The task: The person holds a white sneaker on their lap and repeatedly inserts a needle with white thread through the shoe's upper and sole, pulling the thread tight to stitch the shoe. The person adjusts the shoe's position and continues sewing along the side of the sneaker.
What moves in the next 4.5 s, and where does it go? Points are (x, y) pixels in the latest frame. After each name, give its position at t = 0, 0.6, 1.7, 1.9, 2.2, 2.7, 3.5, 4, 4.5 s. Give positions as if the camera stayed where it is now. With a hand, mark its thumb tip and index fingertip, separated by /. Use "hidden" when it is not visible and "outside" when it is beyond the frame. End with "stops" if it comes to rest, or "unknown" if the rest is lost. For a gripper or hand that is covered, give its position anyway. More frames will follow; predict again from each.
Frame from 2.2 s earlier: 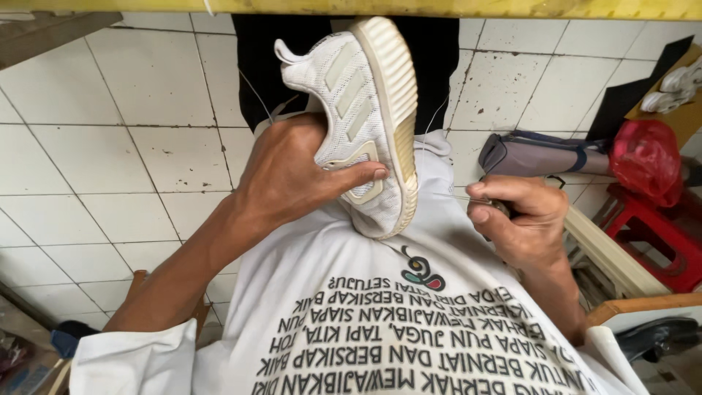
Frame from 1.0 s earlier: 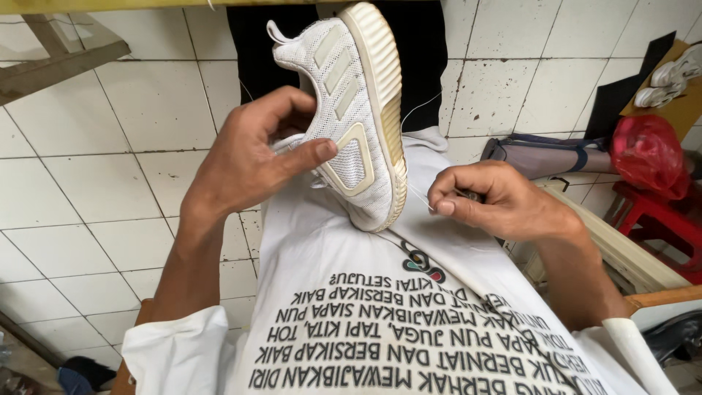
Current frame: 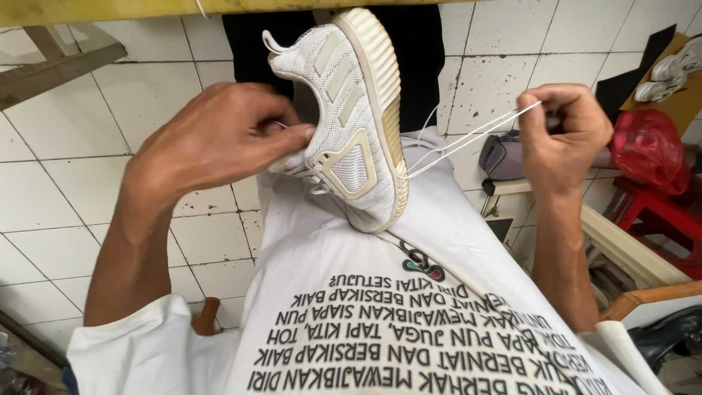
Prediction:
white sneaker: (351, 118) (349, 115) (340, 122) (335, 124) (332, 128) (327, 131) (347, 117) stops
stitching awl with dark handle: (552, 118) (443, 142) (434, 168) (401, 159) hidden hidden (456, 148) (459, 197) (442, 190)
white thread: (466, 140) (415, 162) (283, 128) (274, 132) (236, 129) (159, 59) (412, 148) (411, 102) (411, 102)
left hand: (303, 138)/(267, 156) (207, 60)/(238, 91) (202, 52)/(230, 86) (197, 54)/(226, 90) (113, 52)/(145, 90) (88, 87)/(112, 116) (333, 170)/(311, 118) (354, 172)/(369, 160) (354, 174)/(371, 162)
right hand: (528, 101)/(528, 109) (446, 142)/(427, 145) (406, 165)/(411, 159) (373, 163)/(382, 160) (363, 169)/(376, 165) (354, 163)/(372, 172) (424, 149)/(435, 142) (447, 213)/(425, 172) (432, 202)/(404, 173)

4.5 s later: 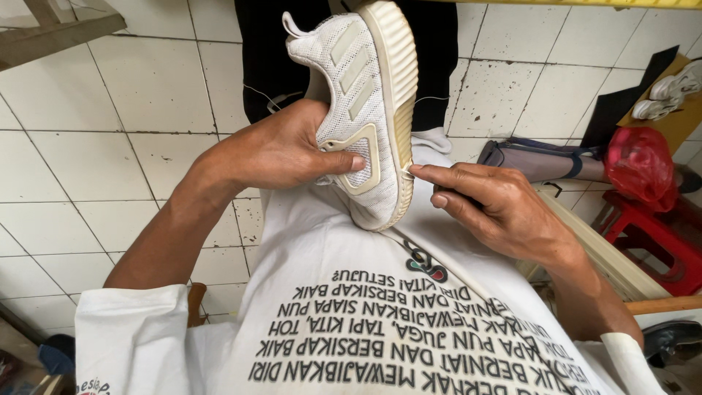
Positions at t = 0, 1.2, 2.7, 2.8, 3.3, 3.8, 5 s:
white sneaker: (365, 113) (373, 115) (366, 114) (365, 109) (343, 72) (332, 73) (344, 75)
stitching awl with dark handle: (452, 193) (424, 177) (428, 182) (430, 180) (423, 77) (406, 85) (438, 128)
white thread: (428, 100) (428, 100) (428, 100) (428, 100) (352, 69) (269, 36) (459, 71)
left hand: (365, 171)/(382, 159) (378, 180)/(364, 190) (372, 180)/(364, 180) (367, 180)/(340, 179) (343, 53)/(273, 63) (248, 42)/(252, 38) (354, 132)/(353, 127)
right hand: (441, 204)/(415, 173) (438, 192)/(427, 181) (419, 177)/(412, 174) (418, 174)/(414, 172) (399, 95)/(402, 87) (393, 107)/(394, 96) (409, 140)/(406, 133)

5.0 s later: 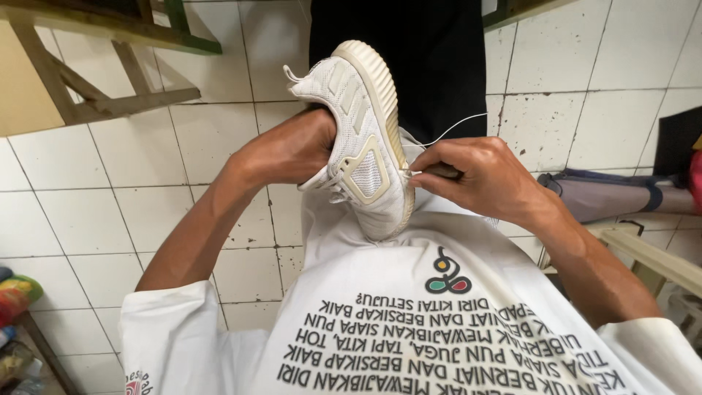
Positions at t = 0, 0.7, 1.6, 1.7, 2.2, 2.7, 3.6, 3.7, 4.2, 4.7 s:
white sneaker: (362, 137) (383, 135) (381, 160) (381, 160) (385, 152) stops
stitching awl with dark handle: (439, 171) (463, 173) (456, 207) (456, 207) (432, 191) (442, 192) (467, 198) (465, 197) (456, 210) (458, 213)
white thread: (450, 127) (445, 140) (435, 152) (435, 153) (434, 151) (438, 152) (330, 160) (330, 187) (425, 204) (436, 207)
left hand: (371, 178)/(370, 175) (391, 179)/(380, 180) (375, 199)/(373, 201) (369, 200)/(370, 201) (374, 197)/(382, 197) (384, 197)/(392, 188) (322, 155)/(329, 178) (338, 164)/(344, 180) (405, 205)/(370, 190) (407, 192)/(373, 183)
right hand: (417, 182)/(413, 177) (439, 181)/(434, 171) (433, 213)/(431, 204) (435, 211)/(432, 201) (426, 197)/(438, 187) (431, 206)/(422, 159) (450, 200)/(445, 197) (446, 201)/(443, 198) (435, 210)/(438, 206) (447, 213)/(448, 209)

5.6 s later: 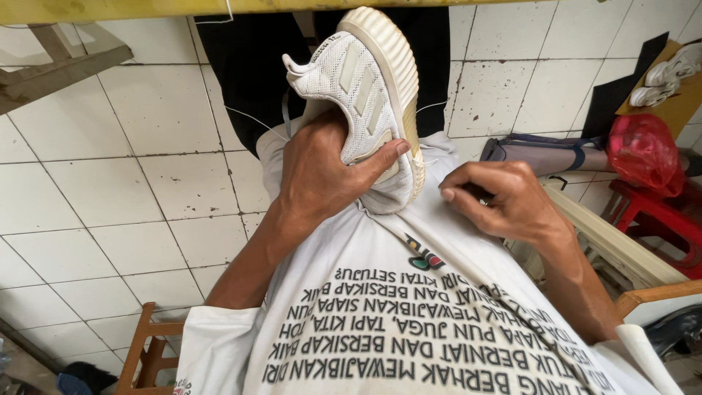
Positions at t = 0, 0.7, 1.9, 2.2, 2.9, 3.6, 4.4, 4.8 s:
white sneaker: (371, 106) (369, 106) (361, 108) (365, 110) (364, 111) (362, 112) (344, 122) (337, 126)
stitching awl with dark handle: (474, 191) (457, 169) (485, 177) (460, 185) (617, 130) (473, 160) (397, 158) (383, 170)
white thread: (432, 184) (424, 167) (445, 168) (424, 177) (521, 118) (410, 174) (250, 139) (258, 128)
left hand: (404, 153)/(365, 135) (406, 152)/(365, 137) (391, 153)/(335, 126) (393, 154)/(340, 130) (375, 164)/(330, 143) (362, 158)/(324, 139) (273, 159)/(226, 139) (236, 121)/(181, 130)
right hand: (448, 193)/(444, 196) (432, 172)/(435, 181) (463, 177)/(464, 178) (436, 183)/(436, 188) (650, 105)/(637, 106) (460, 180)/(454, 175) (376, 150)/(387, 155) (365, 145)/(381, 161)

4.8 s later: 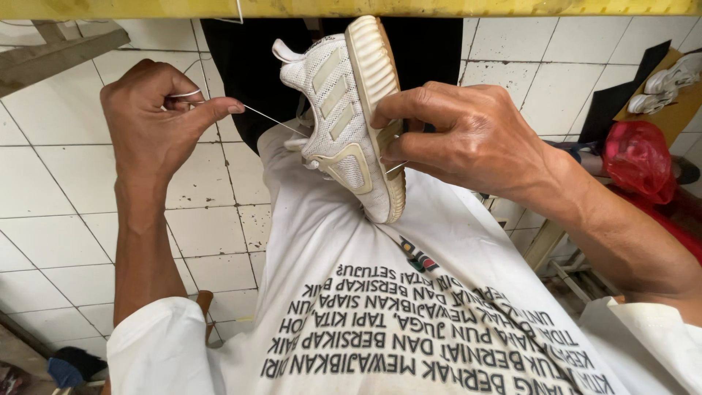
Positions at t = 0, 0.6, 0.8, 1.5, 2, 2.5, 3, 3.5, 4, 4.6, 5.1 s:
white sneaker: (351, 118) (370, 110) (373, 107) (378, 101) (379, 101) (379, 102) (384, 104) (386, 108) (388, 105) stops
stitching awl with dark handle: (399, 166) (528, 137) (547, 124) (469, 173) (471, 173) (470, 175) (449, 172) (447, 180) (457, 169) (457, 161) (455, 159)
white thread: (269, 117) (462, 148) (443, 85) (443, 85) (443, 85) (443, 85) (443, 85) (443, 85) (443, 85) (328, 139) (249, 88)
left hand: (246, 109)/(190, 116) (248, 110)/(205, 76) (364, 171)/(349, 137) (385, 167)/(400, 151) (384, 169)/(397, 152) (386, 171)/(399, 158) (391, 169)/(394, 174) (392, 175)/(393, 176) (391, 192)/(347, 188) (311, 150)/(307, 148) (365, 137)/(384, 138)
right hand: (382, 140)/(397, 156) (497, 146)/(513, 129) (534, 142)/(538, 113) (455, 181)/(431, 156) (456, 181)/(430, 155) (451, 187)/(434, 156) (447, 171)/(441, 166) (447, 172)/(433, 173) (442, 166)/(442, 164) (431, 170)/(445, 160) (430, 168)/(445, 157)

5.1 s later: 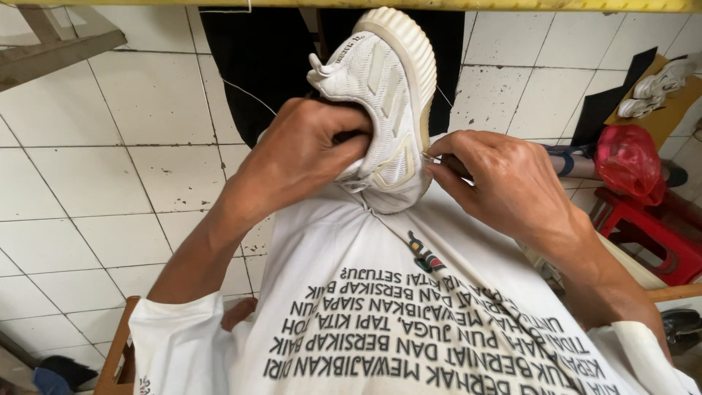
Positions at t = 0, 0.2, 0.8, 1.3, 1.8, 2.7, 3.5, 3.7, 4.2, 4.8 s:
white sneaker: (388, 110) (383, 111) (389, 113) (390, 114) (391, 114) (384, 108) (379, 111) (373, 111) (367, 113) (374, 117)
stitching awl with dark handle: (452, 165) (444, 163) (432, 157) (441, 159) (443, 162) (482, 166) (459, 172) (447, 182) (485, 177) (520, 175)
white thread: (250, 95) (253, 93) (254, 100) (250, 101) (253, 104) (343, 140) (421, 164) (416, 175) (437, 174) (438, 172)
left hand: (364, 144)/(383, 144) (361, 149)/(373, 146) (350, 160)/(354, 159) (359, 164)/(371, 158) (367, 162)/(374, 154) (328, 125)/(323, 142) (392, 171)/(344, 167) (404, 163)/(359, 143) (395, 158)/(344, 141) (330, 143)/(314, 131)
right hand: (428, 173)/(442, 162) (434, 174)/(446, 158) (436, 170)/(435, 138) (431, 169)/(427, 117) (430, 171)/(432, 123) (458, 167)/(460, 169) (438, 173)/(439, 177) (429, 180)/(433, 188) (476, 180)/(468, 197) (493, 171)/(494, 173)

